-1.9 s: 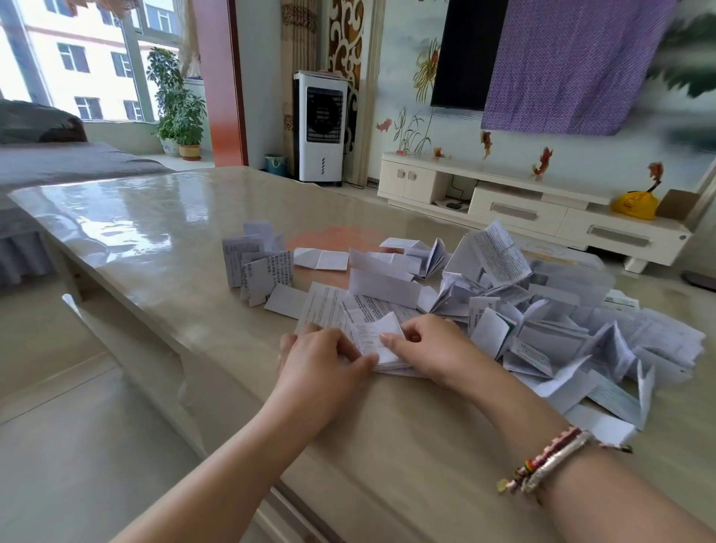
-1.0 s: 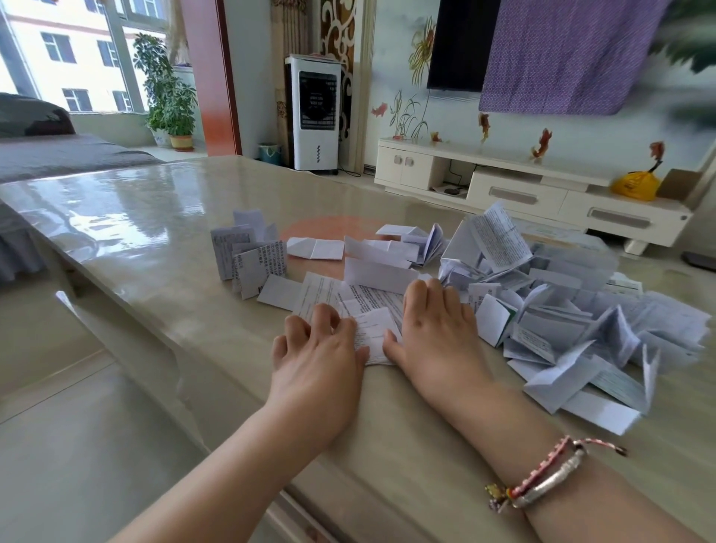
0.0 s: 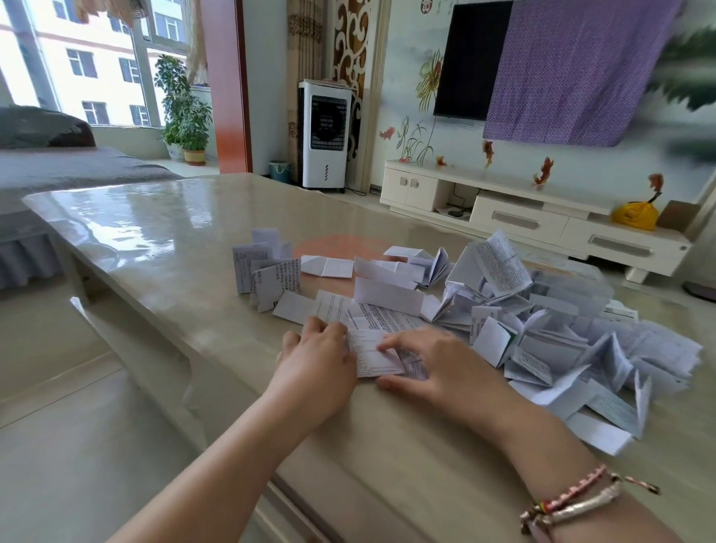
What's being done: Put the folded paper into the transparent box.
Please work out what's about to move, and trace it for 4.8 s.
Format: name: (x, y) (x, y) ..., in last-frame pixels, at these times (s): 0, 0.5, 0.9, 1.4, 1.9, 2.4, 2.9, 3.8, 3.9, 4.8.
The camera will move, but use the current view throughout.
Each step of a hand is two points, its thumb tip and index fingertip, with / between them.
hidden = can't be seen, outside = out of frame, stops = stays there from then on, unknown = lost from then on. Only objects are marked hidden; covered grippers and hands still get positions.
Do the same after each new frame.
small folded white leaflet: (373, 353) (331, 315) (292, 305) (290, 294) (301, 297) stops
leaflet with bold title and blue logo: (392, 325) (392, 325) (377, 334) (385, 318) (385, 323) (397, 346) (400, 335) (392, 344) (394, 344) (403, 348)
left hand: (353, 344)/(345, 328) (314, 319)/(315, 295) (288, 308)/(286, 291) (288, 298)/(287, 285) (351, 338)/(335, 270) (352, 353)/(359, 356) (374, 339)/(340, 365) (367, 330)/(334, 339) (367, 331)/(335, 339) (380, 339)/(359, 336)
right hand: (374, 378)/(374, 345) (353, 346)/(346, 313) (367, 348)/(380, 309) (414, 331)/(393, 323) (413, 331)/(383, 327) (411, 356)/(404, 346) (411, 325)/(416, 353) (422, 327)/(443, 352) (421, 327)/(438, 350) (437, 350)/(436, 324)

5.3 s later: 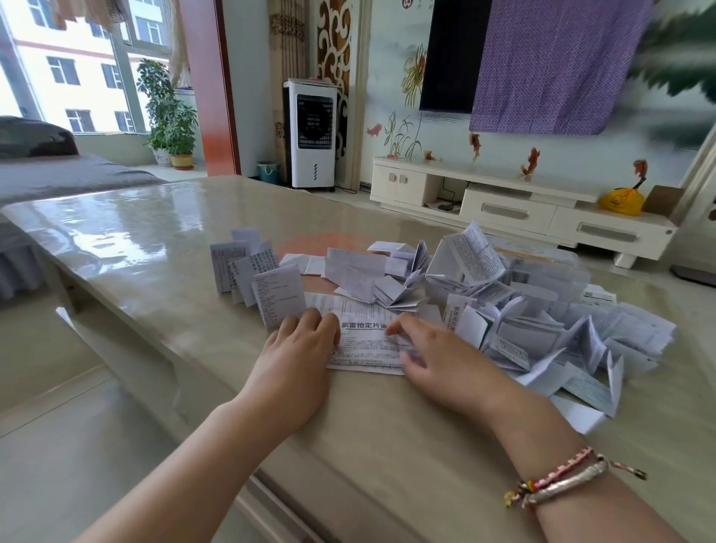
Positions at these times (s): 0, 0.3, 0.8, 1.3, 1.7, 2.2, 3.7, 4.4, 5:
leaflet with bold title and blue logo: (367, 341) (373, 347) (374, 344) (374, 336) (369, 352) (368, 356) (374, 330) (285, 298) (315, 313)
thin white printed leaflet: (352, 312) (352, 312) (352, 312) (352, 312) (352, 312) (352, 312) (352, 312) (355, 320) (385, 275)
left hand: (313, 348)/(337, 329) (367, 351)/(365, 334) (360, 335)/(362, 331) (348, 343)/(338, 350) (352, 346)/(360, 324) (368, 357)/(363, 331) (346, 312)/(342, 324) (270, 297)/(258, 289) (320, 320)/(316, 300)
right hand: (400, 350)/(385, 329) (379, 365)/(374, 337) (383, 344)/(366, 334) (386, 329)/(388, 322) (382, 349)/(385, 315) (391, 362)/(374, 347) (388, 316)/(386, 316) (361, 341)/(343, 320) (427, 283)/(431, 284)

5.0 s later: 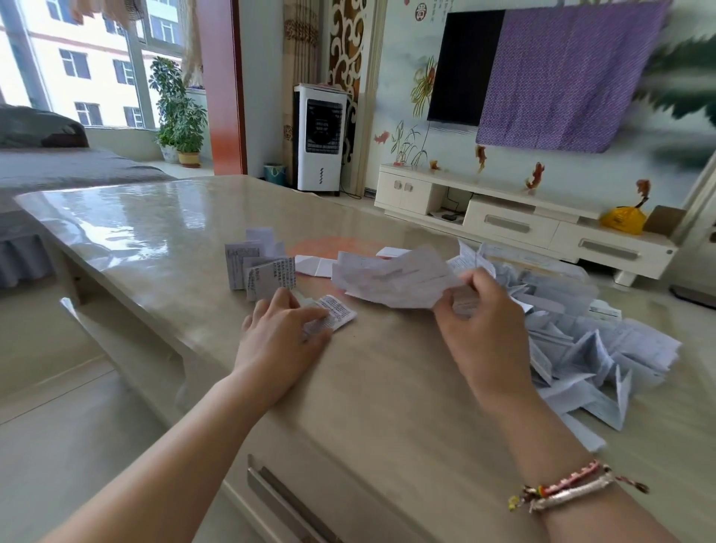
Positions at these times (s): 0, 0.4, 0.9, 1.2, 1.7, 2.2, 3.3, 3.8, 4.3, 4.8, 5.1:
leaflet with bold title and blue logo: (328, 315) (324, 295) (330, 300) stops
thin white printed leaflet: (401, 280) (400, 311) (399, 332) (393, 348) (385, 358) (387, 356) stops
left hand: (333, 322)/(329, 302) (345, 331)/(323, 277) (358, 354)/(361, 354) (356, 357)/(338, 332) (388, 391)/(384, 349) (395, 391)/(385, 347) (395, 365)/(399, 344) (401, 364)/(392, 348) (407, 373)/(391, 355) (394, 373)/(393, 347) (375, 373)/(394, 339)
right hand: (443, 290)/(447, 291) (434, 304)/(435, 303) (428, 338)/(419, 335) (416, 348)/(429, 354) (392, 386)/(390, 349) (438, 373)/(395, 347) (421, 334)/(438, 314) (413, 336)/(439, 303) (433, 366)/(446, 335) (438, 372)/(423, 344) (415, 381)/(399, 358)

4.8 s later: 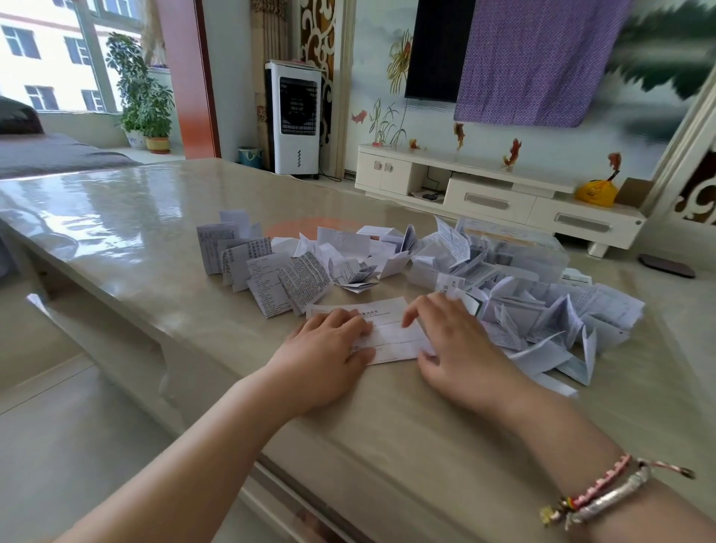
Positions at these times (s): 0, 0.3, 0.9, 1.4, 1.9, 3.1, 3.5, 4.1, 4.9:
thin white printed leaflet: (375, 331) (372, 333) (360, 333) (370, 318) (360, 323) (371, 320) (370, 322) (368, 322) (406, 305)
left hand: (374, 346)/(373, 322) (356, 348)/(374, 314) (329, 358)/(364, 330) (340, 299)/(313, 330) (324, 294)/(316, 306) (354, 308)/(338, 288) (312, 329)/(332, 299) (348, 321)/(347, 308) (405, 314)/(379, 267)
right hand: (417, 342)/(402, 317) (394, 352)/(379, 332) (402, 342)/(392, 342) (390, 306)/(403, 312) (385, 296)/(399, 300) (374, 318)/(392, 290) (419, 325)/(414, 297) (392, 331)/(360, 308) (415, 316)/(419, 332)

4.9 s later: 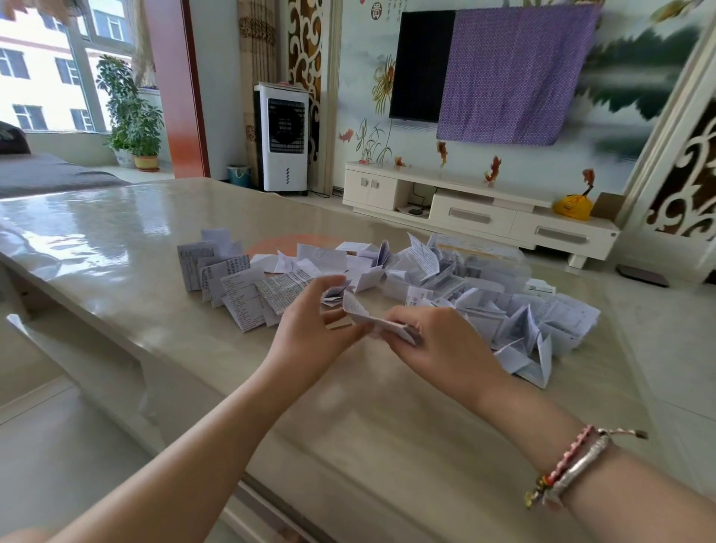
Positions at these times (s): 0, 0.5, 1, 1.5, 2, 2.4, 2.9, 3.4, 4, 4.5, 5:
thin white printed leaflet: (373, 316) (384, 317) (366, 343) (357, 326) (355, 329) (363, 326) (359, 327) (363, 308) (247, 277) (247, 279) (276, 285)
left hand: (371, 324)/(349, 280) (356, 320)/(366, 308) (355, 361)/(361, 352) (350, 317)/(338, 340) (348, 319)/(325, 312) (349, 322)/(342, 313) (361, 328)/(330, 309) (358, 312)/(345, 313) (238, 276)/(244, 269) (237, 277)/(248, 278) (269, 279)/(250, 265)
right hand: (380, 326)/(385, 341) (381, 316)/(371, 317) (391, 357)/(364, 347) (367, 309)/(384, 329) (368, 306)/(380, 308) (358, 327)/(378, 307) (383, 329)/(383, 307) (364, 311)/(368, 306) (298, 275)/(285, 244) (297, 265)/(296, 264) (281, 260)/(278, 275)

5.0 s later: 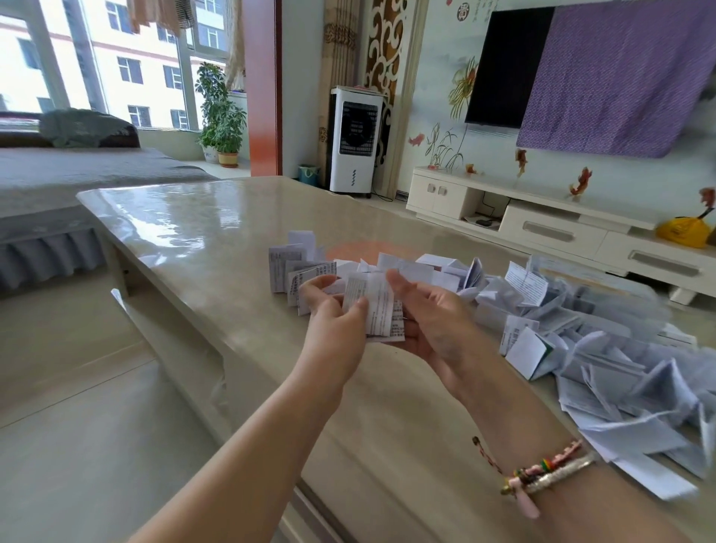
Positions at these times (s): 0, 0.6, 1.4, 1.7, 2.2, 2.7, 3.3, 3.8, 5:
small folded white leaflet: (324, 293) (348, 308) (378, 324) (384, 308) (381, 306) (380, 302) hidden hidden hidden
leaflet with bold title and blue logo: (384, 313) (405, 331) (380, 325) (385, 311) (383, 309) (379, 306) hidden hidden hidden
thin white printed leaflet: (370, 303) (400, 326) (379, 324) (383, 308) (381, 307) (379, 302) hidden hidden hidden
folded leaflet with bold black print: (310, 279) (310, 279) (310, 279) (313, 279) (326, 287) (348, 290) (403, 308) (407, 314) (397, 303)
left hand: (363, 295)/(344, 277) (353, 309)/(340, 313) (362, 308)/(364, 293) (323, 291)/(295, 269) (324, 290)/(317, 288) (349, 282)/(355, 261) (349, 276)/(363, 257) (348, 256)/(347, 257) (386, 292)/(389, 286)
right hand: (383, 278)/(373, 292) (409, 314)/(410, 311) (366, 331)/(363, 301) (400, 314)/(385, 295) (397, 311)/(381, 293) (394, 307)/(380, 292) (411, 309)/(408, 298) (422, 309)/(412, 298) (406, 292)/(391, 282)

